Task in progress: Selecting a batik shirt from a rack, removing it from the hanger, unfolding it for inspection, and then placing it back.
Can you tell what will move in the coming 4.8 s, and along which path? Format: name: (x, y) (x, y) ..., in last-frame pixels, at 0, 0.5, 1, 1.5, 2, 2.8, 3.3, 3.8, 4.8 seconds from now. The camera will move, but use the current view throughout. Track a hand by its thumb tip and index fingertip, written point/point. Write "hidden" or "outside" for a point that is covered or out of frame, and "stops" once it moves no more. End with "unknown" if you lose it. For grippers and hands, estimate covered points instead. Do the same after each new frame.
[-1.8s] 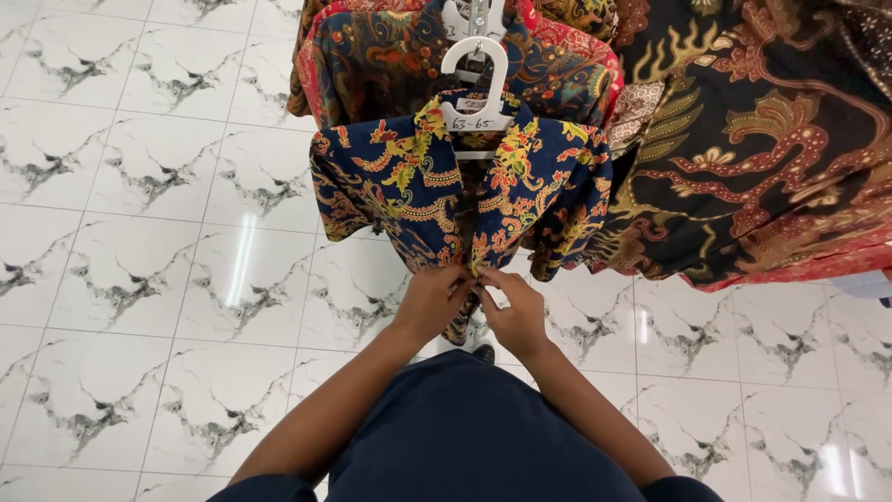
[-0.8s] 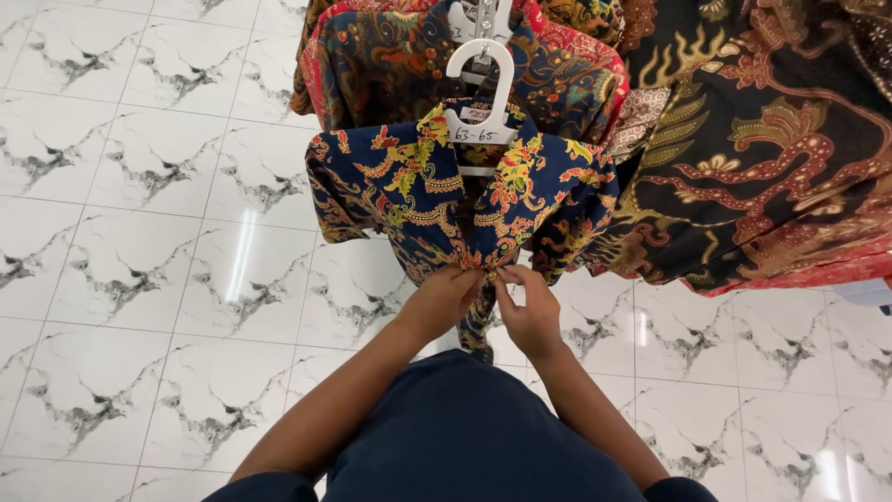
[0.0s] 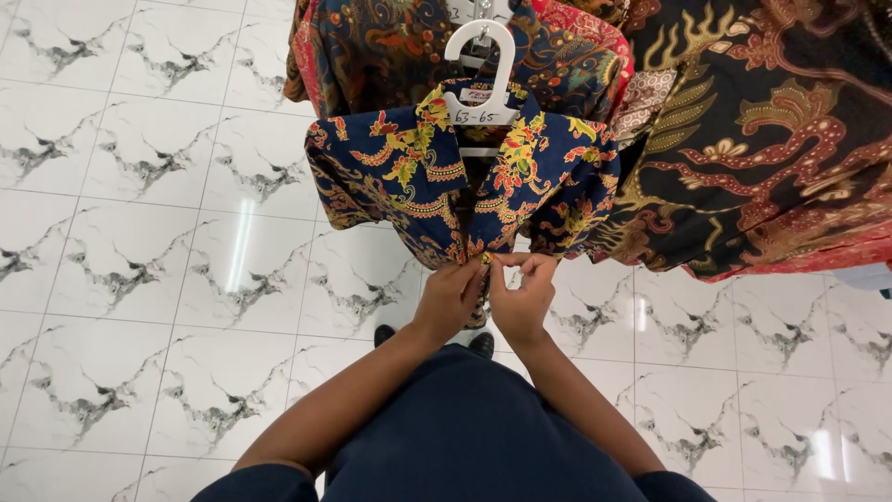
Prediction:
left hand: (482, 271)/(486, 262) (484, 273)/(491, 257) (476, 268)/(487, 251) (460, 229)/(462, 206) (461, 234)/(458, 210) (463, 232)/(461, 213) (448, 239)/(454, 223) (459, 234)/(459, 223) (469, 237)/(467, 229)
right hand: (496, 259)/(522, 272) (500, 260)/(524, 265) (497, 256)/(513, 259) (489, 271)/(487, 268) (501, 267)/(504, 268) (499, 257)/(509, 253) (491, 234)/(496, 214) (504, 230)/(504, 241) (484, 235)/(478, 237)

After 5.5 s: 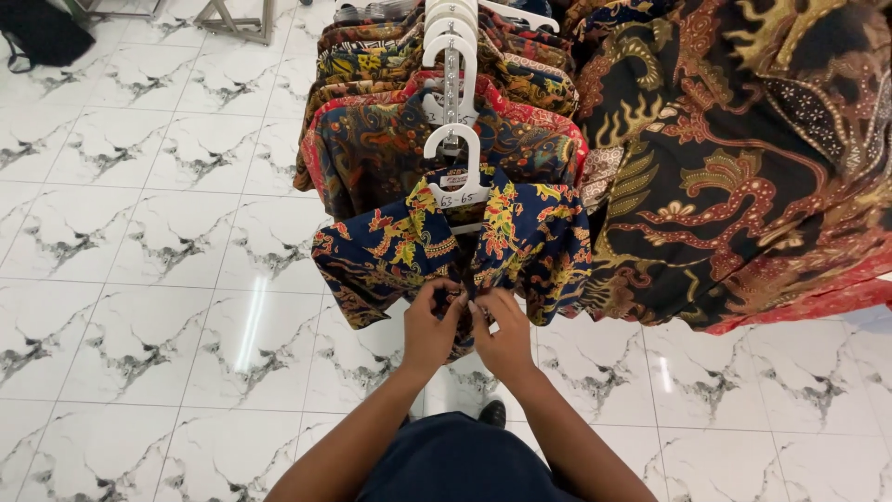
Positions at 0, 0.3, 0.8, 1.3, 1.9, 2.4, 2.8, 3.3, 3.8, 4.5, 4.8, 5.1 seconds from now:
left hand: (459, 296)/(457, 289) (454, 301)/(454, 293) (458, 312)/(458, 299) (475, 314)/(493, 297) (464, 305)/(479, 292) (476, 298)/(477, 295) (466, 297)/(469, 291) (460, 300)/(466, 293) (466, 300)/(471, 297) (443, 253)/(444, 250) (456, 276)/(446, 268) (454, 274)/(443, 267)
right hand: (473, 300)/(471, 307) (469, 303)/(477, 312) (468, 304)/(474, 315) (472, 304)/(473, 303) (482, 301)/(489, 295) (489, 300)/(499, 304) (485, 297)/(485, 288) (479, 297)/(472, 299) (478, 300)/(476, 308) (476, 299)/(479, 301) (463, 257)/(477, 267) (472, 240)/(491, 258)

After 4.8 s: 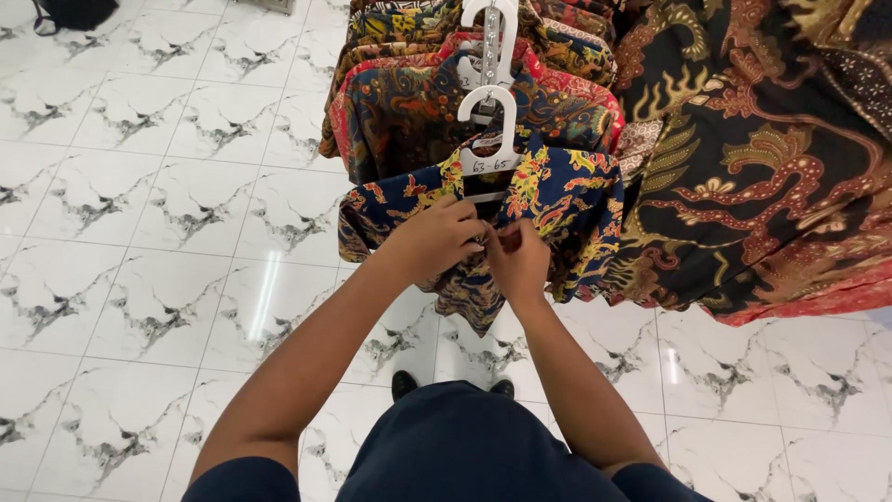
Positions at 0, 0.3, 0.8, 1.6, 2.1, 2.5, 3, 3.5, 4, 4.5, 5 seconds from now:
left hand: (482, 246)/(473, 237) (481, 244)/(470, 236) (492, 228)/(484, 228) (504, 225)/(500, 227) (500, 222)/(499, 223) (494, 232)/(529, 205) (529, 223)/(517, 215) (512, 217)/(508, 208) (510, 216)/(506, 212) (459, 170)/(447, 144) (437, 167)/(411, 174)
right hand: (489, 229)/(502, 240) (499, 211)/(517, 231) (526, 246)/(528, 252) (512, 242)/(514, 235) (504, 236)/(511, 231) (512, 227)/(517, 224) (533, 215)/(533, 218) (528, 211)/(523, 203) (520, 209)/(520, 213) (531, 184)/(545, 169) (542, 182)/(571, 189)

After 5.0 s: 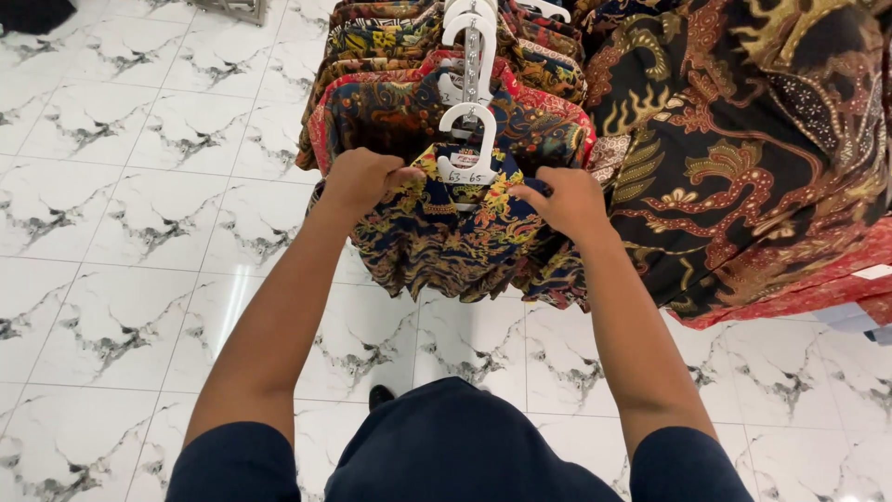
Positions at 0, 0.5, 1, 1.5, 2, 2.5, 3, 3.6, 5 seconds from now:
left hand: (416, 174)/(390, 181) (323, 208)/(301, 195) (321, 301)/(334, 274) (344, 299)/(353, 294) (325, 239)/(338, 255) (322, 242)/(333, 263) (344, 275)/(349, 308) (350, 288)/(348, 331) (344, 311)/(348, 329)
right hand: (518, 189)/(546, 196) (587, 233)/(604, 239) (482, 309)/(479, 321) (410, 283)/(382, 295) (451, 260)/(438, 279) (454, 254)/(464, 279) (433, 274)/(447, 289) (442, 288)/(443, 306) (554, 195)/(590, 186)

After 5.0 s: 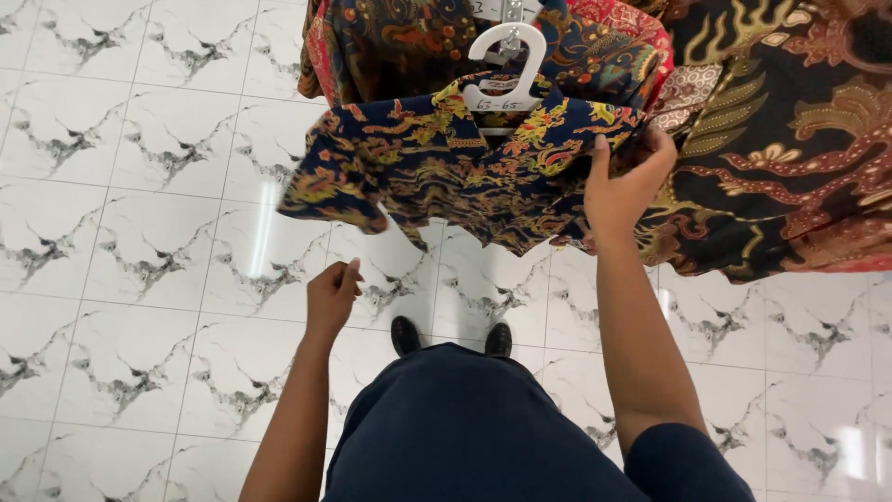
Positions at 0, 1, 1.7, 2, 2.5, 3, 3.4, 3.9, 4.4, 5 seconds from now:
navy batik shirt with yellow and orange pattern: (467, 170) (485, 192) (511, 204) (517, 195) (513, 197) (522, 201) (533, 201) (527, 202) (542, 203) (543, 247)
left hand: (356, 263)/(361, 282) (540, 277)/(543, 296) (530, 268)/(535, 287) (516, 265)/(505, 300) (528, 270)/(515, 307) (532, 279)/(527, 311) (530, 270)/(532, 306) (541, 270)/(537, 306) (644, 314)/(615, 321) (449, 235)/(450, 245)
right hand: (601, 139)/(648, 130) (621, 260)/(617, 292) (649, 242)/(639, 258) (672, 217)/(660, 234) (646, 240)/(644, 243) (665, 248)/(652, 281) (653, 248)/(642, 270) (652, 266)/(638, 288) (591, 280)/(569, 301) (682, 353)/(638, 347)

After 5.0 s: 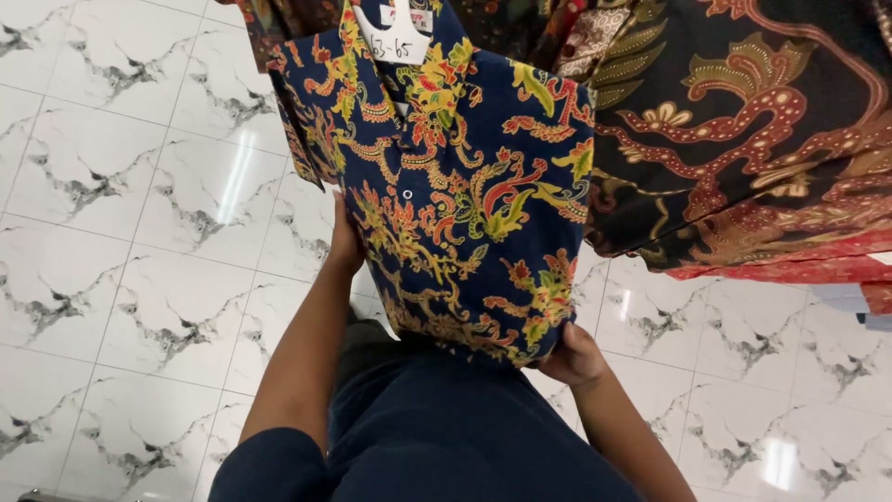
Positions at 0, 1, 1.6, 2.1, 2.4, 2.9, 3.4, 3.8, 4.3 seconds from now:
navy batik shirt with yellow and orange pattern: (443, 195) (379, 171) (378, 207) (394, 203) (382, 206) (381, 216) (398, 224) (377, 227) (384, 229)
left hand: (339, 164)/(360, 186) (243, 243)/(234, 265) (209, 243)/(203, 272) (222, 255)/(231, 284) (223, 261)/(221, 284) (220, 270)/(236, 296) (258, 337)/(250, 333) (223, 281)/(237, 289) (236, 286)/(235, 314)
right hand: (563, 321)/(523, 310) (487, 298)/(493, 312) (537, 305)/(525, 327) (523, 336)/(512, 341) (504, 324)/(496, 341) (500, 334)/(488, 348) (459, 367)/(475, 372) (509, 349)/(498, 361) (504, 349)/(496, 363)

